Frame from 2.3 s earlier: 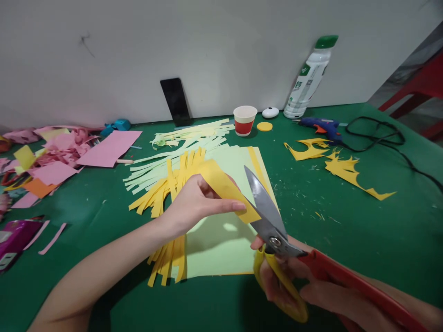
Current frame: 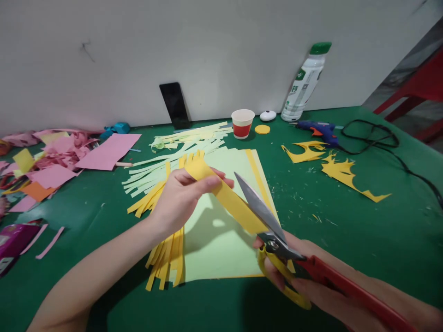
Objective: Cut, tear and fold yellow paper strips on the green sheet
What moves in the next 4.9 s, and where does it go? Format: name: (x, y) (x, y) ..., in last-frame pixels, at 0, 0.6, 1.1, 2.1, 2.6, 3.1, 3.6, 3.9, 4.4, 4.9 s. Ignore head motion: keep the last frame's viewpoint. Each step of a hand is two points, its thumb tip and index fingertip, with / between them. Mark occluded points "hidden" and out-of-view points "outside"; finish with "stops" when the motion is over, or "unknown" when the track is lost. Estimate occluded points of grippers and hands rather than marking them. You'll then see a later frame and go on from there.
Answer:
scissors with red and yellow handles: (282, 251) (306, 185) (301, 199) stops
wide yellow paper strip: (211, 180) (179, 161) (186, 190) (263, 235) (220, 234) (239, 235) (261, 237) (260, 237) (247, 239) (244, 235)
left hand: (221, 176)/(223, 178) (196, 160)/(190, 157) (223, 187)/(205, 177) (238, 186)/(241, 181) (229, 182)/(230, 183) (233, 187)/(235, 187) outside (241, 246)/(229, 252) (231, 200)/(213, 214) (232, 198)/(215, 210)
right hand: (278, 270)/(259, 262) (291, 185)/(303, 182) (264, 181)/(255, 180) (216, 166)/(235, 174) (227, 169)/(244, 174) (227, 172)/(237, 179) (239, 158)/(235, 162) (236, 172)/(246, 180) (232, 188)/(243, 200) (236, 188)/(249, 200)

